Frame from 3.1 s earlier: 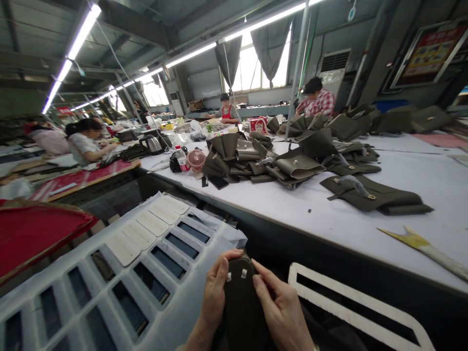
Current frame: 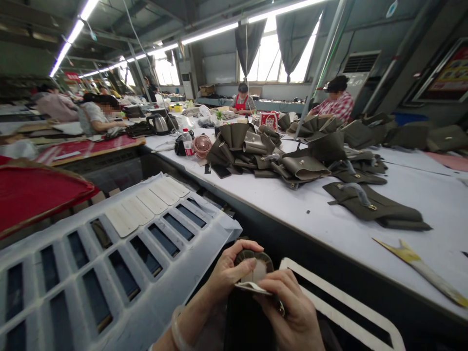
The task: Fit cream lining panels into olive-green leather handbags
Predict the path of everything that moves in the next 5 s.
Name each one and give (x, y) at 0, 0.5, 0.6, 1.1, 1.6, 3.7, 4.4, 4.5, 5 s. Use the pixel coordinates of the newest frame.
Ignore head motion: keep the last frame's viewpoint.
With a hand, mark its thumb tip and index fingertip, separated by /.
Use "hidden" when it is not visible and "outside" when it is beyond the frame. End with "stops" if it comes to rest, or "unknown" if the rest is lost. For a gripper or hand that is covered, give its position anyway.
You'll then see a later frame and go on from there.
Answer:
olive-green leather handbag with metal feet: (249, 307) (265, 307) (266, 308) (257, 298) (254, 292) (232, 304) (237, 284) (237, 286) (242, 289)
left hand: (256, 260)/(261, 251) (265, 265)/(271, 259) (266, 265)/(272, 259) (234, 245)/(263, 249) (246, 249)/(255, 247) (221, 342)/(216, 291) (226, 271)/(237, 269) (227, 269)/(231, 257) (231, 263)/(239, 258)

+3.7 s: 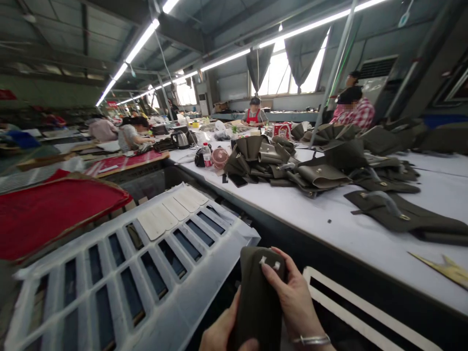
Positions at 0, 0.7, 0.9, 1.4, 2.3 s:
olive-green leather handbag with metal feet: (259, 300) (262, 282) (262, 284) (268, 287) (268, 285)
left hand: (251, 334)/(242, 289) (252, 269)/(261, 269) (252, 268)/(254, 257) (256, 261)/(262, 259) (257, 255)/(260, 258)
right hand: (265, 259)/(271, 246) (267, 262)/(265, 256) (268, 263)/(265, 255) (274, 270)/(268, 258) (282, 261)/(276, 254)

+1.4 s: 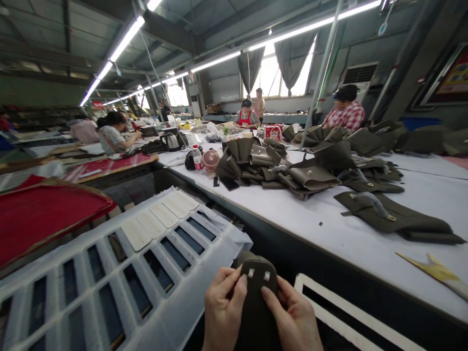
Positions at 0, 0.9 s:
right hand: (264, 287)/(259, 271) (272, 277)/(267, 266)

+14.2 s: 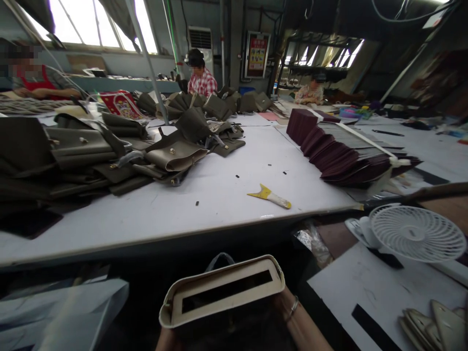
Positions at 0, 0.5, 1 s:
olive-green leather handbag with wrapped handle: (223, 317) (230, 317) (234, 296)

